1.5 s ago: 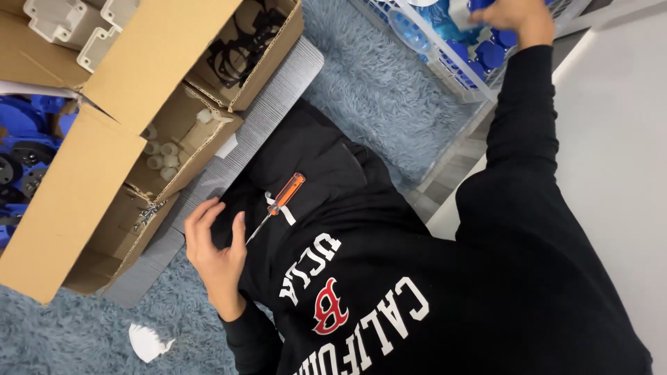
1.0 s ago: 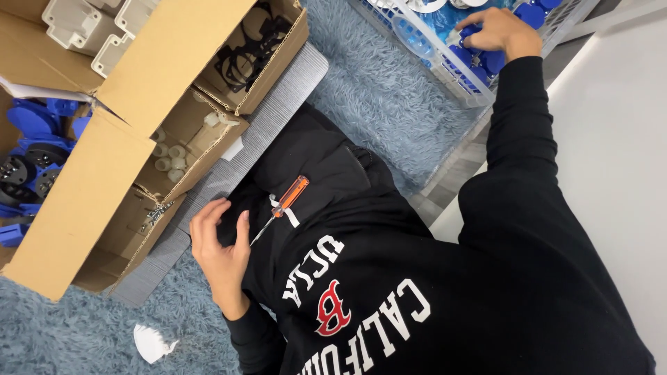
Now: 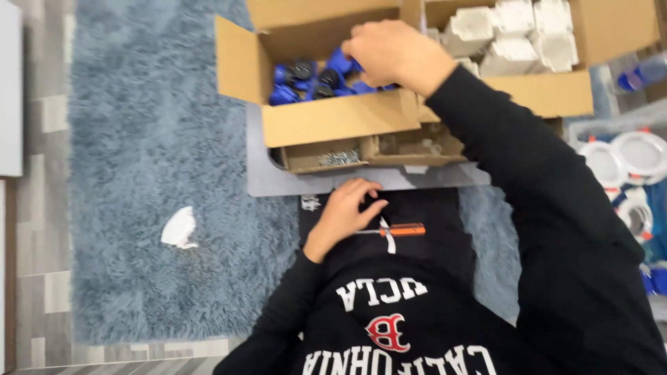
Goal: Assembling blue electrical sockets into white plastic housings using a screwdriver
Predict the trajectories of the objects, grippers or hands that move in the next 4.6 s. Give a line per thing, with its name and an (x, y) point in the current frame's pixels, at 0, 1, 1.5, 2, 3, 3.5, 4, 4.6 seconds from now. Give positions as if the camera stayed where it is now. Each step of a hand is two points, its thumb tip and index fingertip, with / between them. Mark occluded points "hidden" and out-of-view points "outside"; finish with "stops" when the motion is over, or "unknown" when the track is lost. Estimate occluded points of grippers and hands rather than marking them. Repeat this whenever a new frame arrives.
blue socket with black terminal block: (351, 59) (374, 171) (364, 182) (374, 180) stops
black rubber gasket: hidden hidden hidden hidden hidden hidden (475, 124) (500, 130)
left hand: (381, 203)/(379, 190) (368, 202)/(367, 166) (379, 201)/(367, 160) (379, 200)/(373, 165) stops
right hand: (371, 69)/(361, 55) (370, 190)/(381, 163) (435, 176)/(440, 146) (473, 125)/(471, 125) (472, 129)/(472, 104) (478, 129)/(475, 108) (486, 129)/(478, 116) (496, 130)/(487, 119)

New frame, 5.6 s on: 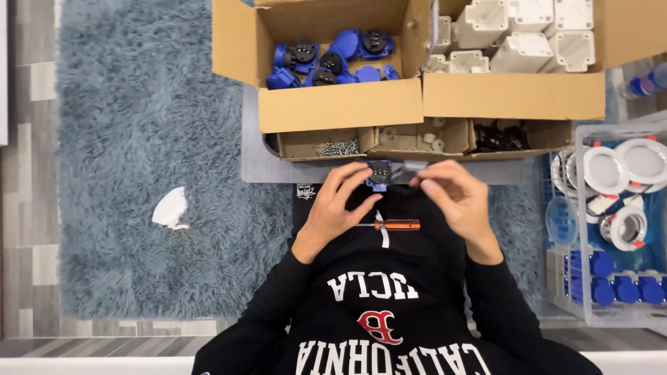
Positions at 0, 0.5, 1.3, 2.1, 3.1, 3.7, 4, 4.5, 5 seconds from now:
blue socket with black terminal block: (379, 175) (377, 177) (377, 177) (379, 179) (380, 183) (379, 182) (381, 185) (384, 192) (384, 193)
black rubber gasket: (407, 177) (384, 196) (379, 190) (379, 179) (380, 182) (379, 183) (381, 187) (384, 194) (384, 195)
left hand: (378, 194)/(371, 168) (368, 208)/(379, 209) (367, 195)/(373, 194) (365, 183)/(374, 181) (364, 189)/(372, 191) (384, 202)/(365, 181) (384, 199)/(367, 173) (386, 206)/(368, 177) (386, 206)/(369, 179)
right hand: (423, 181)/(419, 171) (400, 197)/(395, 184) (391, 198)/(390, 193) (392, 181)/(390, 180) (391, 187)/(388, 188) (394, 188)/(389, 190) (398, 182)/(396, 172) (398, 181)/(397, 178) (397, 182)/(396, 179)

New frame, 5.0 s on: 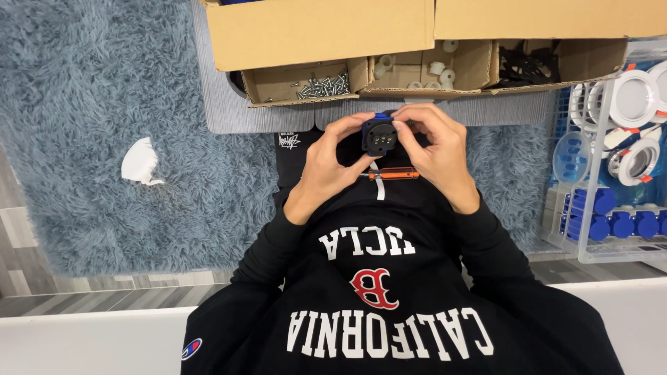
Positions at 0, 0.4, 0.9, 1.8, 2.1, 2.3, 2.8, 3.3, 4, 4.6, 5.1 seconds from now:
blue socket with black terminal block: (379, 135) (379, 137) (376, 137) (368, 145) (351, 135) (339, 132) (329, 136) (338, 138) (387, 164) (388, 166) (356, 154)
black rubber gasket: (379, 138) (379, 138) (376, 138) (367, 144) (351, 132) (341, 126) (333, 131) hidden hidden hidden hidden
white plastic housing: hidden hidden hidden hidden hidden outside outside (533, 106) (402, 158) (401, 159) (367, 134)
left hand: (382, 150)/(362, 117) (381, 151)/(361, 116) (381, 159)/(347, 116) (375, 164)/(344, 141) (360, 157)/(325, 128) (351, 155)/(314, 110) (335, 159)/(323, 106) (341, 162)/(333, 98) (396, 202)/(388, 140) (394, 206)/(389, 141) (376, 158)/(368, 104)
right hand: (396, 119)/(395, 117) (396, 120)/(396, 118) (383, 156)/(387, 152) (424, 141)/(421, 129) outside outside outside (541, 133)/(542, 80) (384, 182)/(406, 112) (384, 180)/(405, 116) (399, 173)/(406, 95)

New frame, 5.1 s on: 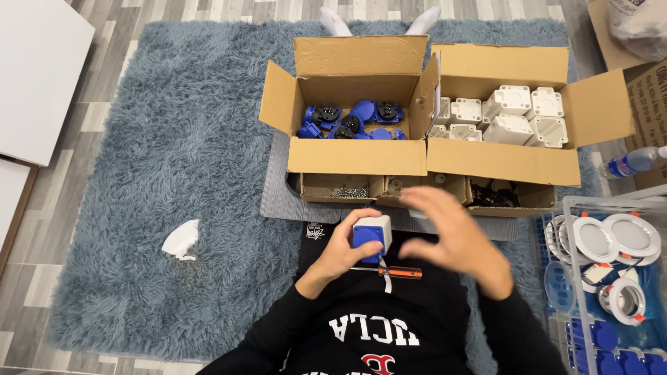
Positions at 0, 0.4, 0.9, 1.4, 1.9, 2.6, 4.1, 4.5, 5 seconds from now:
blue socket with black terminal block: (368, 242) (367, 241) (363, 238) (352, 228) (353, 233) (360, 234) (387, 268) (382, 290) (374, 235)
white plastic housing: (376, 231) (374, 227) (376, 231) (369, 227) (369, 226) (370, 224) (387, 251) (392, 281) (375, 239)
small white cable gland: hidden hidden hidden hidden (430, 200) (387, 230) hidden hidden (394, 238)
left hand: (382, 247)/(378, 213) (384, 250)/(376, 208) (372, 233)/(375, 212) (353, 223)/(362, 211) (360, 231)/(360, 212) (374, 234)/(362, 211) (403, 279)/(394, 234) (385, 291)/(412, 268) (391, 262)/(380, 215)
right hand: (399, 249)/(403, 199) (403, 186)/(413, 196) (386, 182)/(401, 189) (407, 187)/(412, 187) (427, 210)/(434, 199) (391, 237)/(388, 227) (401, 223)/(393, 257) (395, 257)/(405, 275) (384, 269)/(387, 256)

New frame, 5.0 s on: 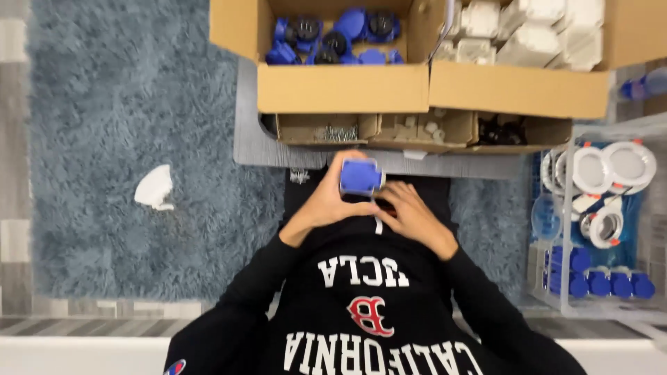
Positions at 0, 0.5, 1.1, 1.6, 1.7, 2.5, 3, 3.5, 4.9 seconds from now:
blue socket with black terminal block: (361, 177) (367, 171) stops
orange-handled screwdriver: hidden (385, 216) (472, 184) (380, 129) (377, 129) (452, 177) (457, 180) (465, 181) (420, 126)
small metal screw: hidden hidden hidden hidden hidden (333, 180) (338, 186) (349, 191) (385, 151)
left hand: (380, 208)/(367, 155) (378, 190)/(356, 153) (376, 190)/(356, 161) (376, 185)/(352, 151) (375, 184)/(349, 148) (340, 187)/(337, 168) (336, 191)/(333, 181) (345, 200)/(340, 194) (373, 185)/(364, 165)
right hand: (373, 209)/(376, 195) (396, 224)/(394, 211) (504, 212)/(556, 183) (396, 144)/(406, 135) (387, 142)/(400, 130) (485, 190)/(534, 164) (493, 192)/(542, 163) (500, 194)/(548, 159) (421, 130)/(447, 80)

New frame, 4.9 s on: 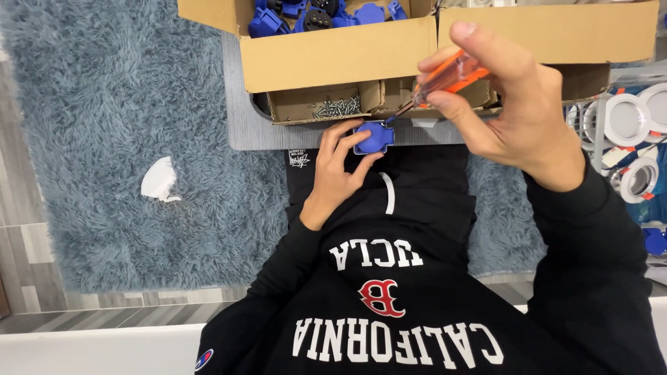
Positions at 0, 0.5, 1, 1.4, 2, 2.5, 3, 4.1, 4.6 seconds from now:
orange-handled screwdriver: (427, 92) (422, 88) (416, 111) (416, 96) (409, 102) (406, 117) (408, 106) (406, 111) (410, 118)
right hand: (429, 94)/(461, 29) (396, 85)/(422, 22) (430, 123)/(400, 52) (381, 93)/(409, 39) (394, 111)/(399, 56) (423, 130)/(383, 66) (388, 105)/(387, 47) (410, 116)/(378, 69) (380, 125)/(384, 80)

